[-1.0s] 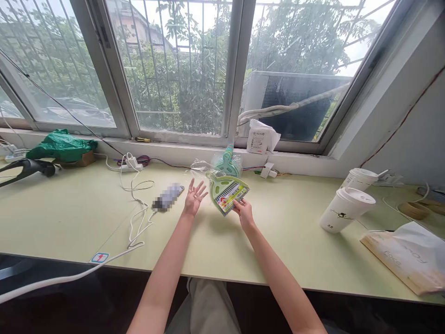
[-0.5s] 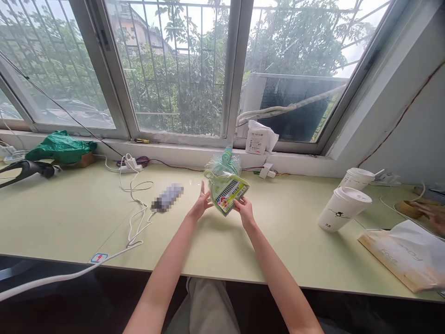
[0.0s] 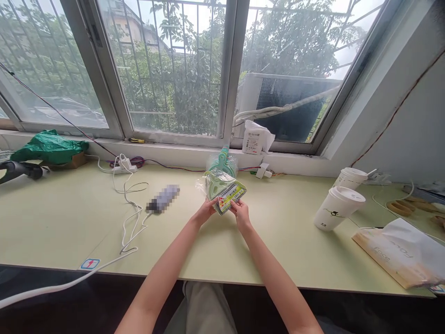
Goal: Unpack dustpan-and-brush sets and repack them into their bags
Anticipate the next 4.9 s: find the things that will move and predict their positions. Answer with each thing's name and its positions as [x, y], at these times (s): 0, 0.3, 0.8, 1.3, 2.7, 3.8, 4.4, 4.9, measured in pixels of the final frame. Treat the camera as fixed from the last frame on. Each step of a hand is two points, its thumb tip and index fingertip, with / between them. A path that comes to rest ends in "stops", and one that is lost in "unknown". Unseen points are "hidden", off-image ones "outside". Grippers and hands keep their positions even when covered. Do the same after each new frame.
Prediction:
light green dustpan: [225, 190] [225, 187] [232, 184] [230, 184] [215, 197] [230, 191] [228, 187] [221, 170]
small green hand brush: [226, 191] [227, 188] [233, 185] [231, 184] [215, 197] [231, 191] [228, 189] [220, 173]
yellow-green label card: [230, 197] [232, 194] [236, 192] [234, 193] [215, 203] [231, 200] [226, 198] [220, 179]
clear plastic bag: [218, 184] [221, 180] [230, 182] [230, 183] [215, 198] [230, 192] [228, 188] [221, 171]
left hand: [219, 197]/[220, 190] [224, 199]/[227, 194] [229, 202]/[232, 198] [223, 195]/[225, 191] [205, 200]/[210, 198] [221, 203]/[216, 187] [210, 193]/[201, 183] [206, 181]/[206, 177]
right hand: [229, 199]/[231, 198] [232, 198]/[233, 196] [235, 196]/[237, 196] [235, 196]/[236, 194] [229, 204]/[229, 200] [243, 202]/[247, 197] [238, 198]/[245, 196] [233, 183]/[233, 179]

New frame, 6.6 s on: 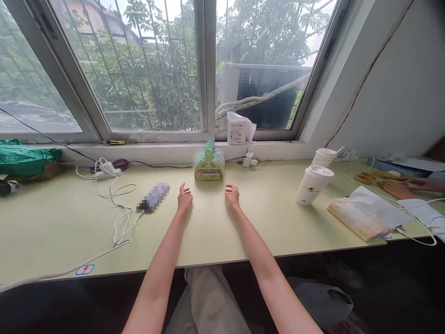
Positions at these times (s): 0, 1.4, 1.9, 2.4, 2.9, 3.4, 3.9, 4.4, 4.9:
light green dustpan: [209, 168] [207, 178] [213, 190] [211, 189] [211, 183] [212, 191] [225, 185] [210, 189] [213, 192]
small green hand brush: [209, 169] [207, 179] [213, 192] [212, 192] [211, 184] [214, 191] [225, 185] [209, 193] [215, 196]
yellow-green label card: [208, 175] [208, 187] [213, 200] [213, 201] [214, 192] [218, 196] [229, 190] [224, 192] [271, 189]
clear plastic bag: [209, 169] [207, 179] [213, 191] [211, 192] [210, 183] [208, 192] [152, 187] [151, 195] [151, 195]
left hand: [192, 196]/[186, 183] [183, 192]/[187, 186] [195, 196]/[197, 192] [203, 191]/[202, 190] [205, 189]/[202, 184] [196, 186]/[198, 187] [150, 191]/[130, 193] [199, 187]/[201, 186] [205, 188]/[208, 188]
right hand: [228, 194]/[226, 187] [221, 181]/[222, 183] [225, 194]/[229, 196] [225, 193]/[227, 192] [218, 190]/[219, 196] [220, 193]/[223, 189] [232, 190]/[235, 187] [229, 191]/[228, 193] [229, 188]/[226, 187]

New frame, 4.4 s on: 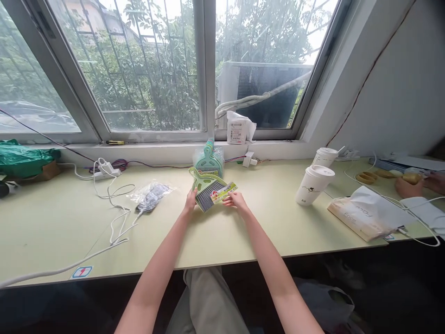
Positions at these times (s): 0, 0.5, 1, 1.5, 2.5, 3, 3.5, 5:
light green dustpan: [209, 189] [212, 192] [210, 192] [198, 200] [199, 200] [221, 202] [229, 205] [210, 198]
small green hand brush: [208, 193] [214, 196] [235, 197] [238, 205] [239, 207] [231, 205] [228, 203] [211, 200]
yellow-green label card: [223, 192] [271, 188] stops
left hand: [198, 187]/[200, 186] [204, 188]/[207, 188] [196, 185]/[202, 189] [178, 192]/[182, 189] [185, 195]/[184, 196] [214, 204]/[216, 202] [212, 206]/[213, 192] [201, 191]/[202, 187]
right hand: [229, 190]/[227, 193] [229, 187]/[225, 187] [236, 183]/[230, 190] [238, 190]/[236, 193] [232, 200]/[231, 197] [223, 204]/[222, 201] [223, 204]/[222, 201] [258, 190]/[260, 187]

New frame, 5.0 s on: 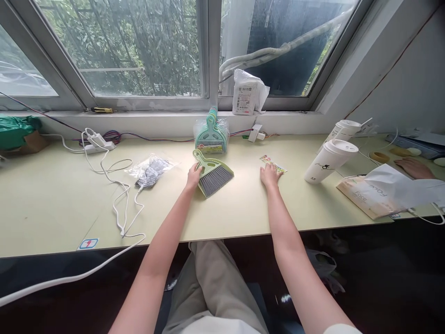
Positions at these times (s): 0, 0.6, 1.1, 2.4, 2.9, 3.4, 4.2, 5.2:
light green dustpan: [212, 174] [208, 172] [212, 168] [217, 166] [221, 168] [220, 170] [221, 170] [212, 172]
small green hand brush: [213, 176] [210, 174] [214, 171] [218, 166] [221, 168] [221, 170] [222, 170] [214, 172]
yellow-green label card: [274, 165] [246, 167] [222, 160] [225, 168] [227, 169] [227, 170] [229, 170] [220, 173]
clear plastic bag: [149, 169] [149, 169] [149, 169] [149, 169] [179, 175] [180, 179] [180, 178] [181, 163]
left hand: [203, 167]/[203, 162] [198, 166]/[198, 163] [203, 163]/[205, 161] [194, 161]/[191, 155] [197, 171]/[195, 167] [193, 172]/[195, 165] [187, 171]/[192, 166] [191, 165]/[195, 160]
right hand: [263, 167]/[265, 163] [239, 174]/[237, 169] [224, 165]/[222, 160] [225, 170]/[227, 167] [229, 171]/[230, 167] [229, 172]/[230, 168] [231, 172]/[231, 168] [222, 174]/[223, 170]

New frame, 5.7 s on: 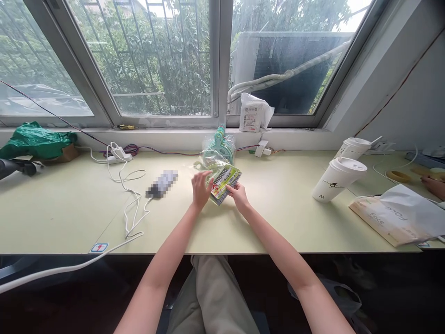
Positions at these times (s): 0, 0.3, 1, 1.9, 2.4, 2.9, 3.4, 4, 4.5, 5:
light green dustpan: [220, 180] [223, 175] [231, 171] [228, 172] [230, 172] [227, 172] [227, 174] [229, 171] stops
small green hand brush: [221, 180] [224, 176] [231, 173] [229, 172] [230, 173] [228, 173] [228, 175] [230, 172] stops
yellow-green label card: [226, 183] [228, 180] [236, 179] [233, 178] [234, 178] [233, 178] [234, 180] [234, 178] [233, 178] [230, 177]
clear plastic bag: [213, 161] [219, 159] [226, 162] [224, 162] [223, 162] [222, 163] [222, 164] [224, 162] [227, 171] [225, 171]
left hand: [211, 178]/[208, 172] [210, 174]/[214, 173] [228, 186]/[224, 178] [219, 180]/[215, 178] [219, 183]/[220, 178] [222, 186]/[225, 182] [226, 185]/[227, 183] [220, 177]/[214, 172] [222, 180]/[221, 175] [220, 180]/[216, 174]
right hand: [224, 185]/[227, 183] [229, 182]/[233, 180] [235, 180]/[239, 180] [231, 181]/[237, 179] [231, 182]/[236, 179] [229, 182]/[234, 180] [230, 183]/[235, 180] [235, 180]/[240, 178] [233, 181]/[240, 176] [229, 183]/[235, 175]

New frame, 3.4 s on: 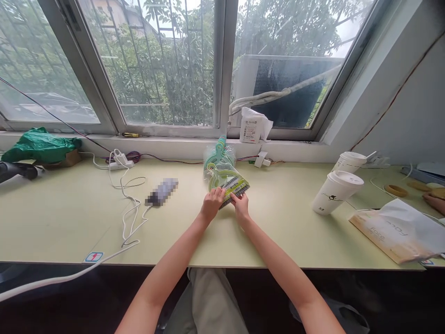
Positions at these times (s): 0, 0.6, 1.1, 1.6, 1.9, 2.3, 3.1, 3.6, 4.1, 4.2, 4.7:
light green dustpan: [228, 184] [230, 180] [229, 180] [227, 179] [227, 179] [228, 178] [218, 182] [223, 189] [230, 183] [229, 182] [217, 175]
small green hand brush: [229, 185] [231, 181] [230, 181] [228, 180] [228, 180] [229, 179] [219, 183] [223, 190] [230, 184] [229, 183] [217, 176]
yellow-green label card: [234, 189] [234, 187] [233, 188] [231, 187] [230, 188] [231, 185] [220, 190] [223, 198] [230, 190] [228, 189] [215, 183]
clear plastic bag: [223, 173] [225, 172] [229, 180] [226, 180] [226, 180] [227, 178] [218, 183] [223, 190] [230, 183] [229, 182] [217, 175]
left hand: [227, 195]/[228, 192] [221, 186]/[216, 181] [223, 189]/[222, 184] [221, 189]/[217, 183] [221, 190]/[217, 183] [222, 190]/[218, 182] [210, 189]/[212, 189] [217, 194]/[216, 188] [223, 198]/[222, 187] [219, 192]/[219, 189] [199, 180]/[200, 177]
right hand: [231, 192]/[235, 190] [235, 189]/[241, 188] [234, 190]/[240, 186] [230, 192]/[236, 185] [230, 192]/[236, 186] [233, 190]/[236, 185] [236, 190]/[236, 191] [237, 193]/[241, 185] [241, 191]/[245, 188] [240, 191]/[244, 187] [227, 187]/[232, 184]

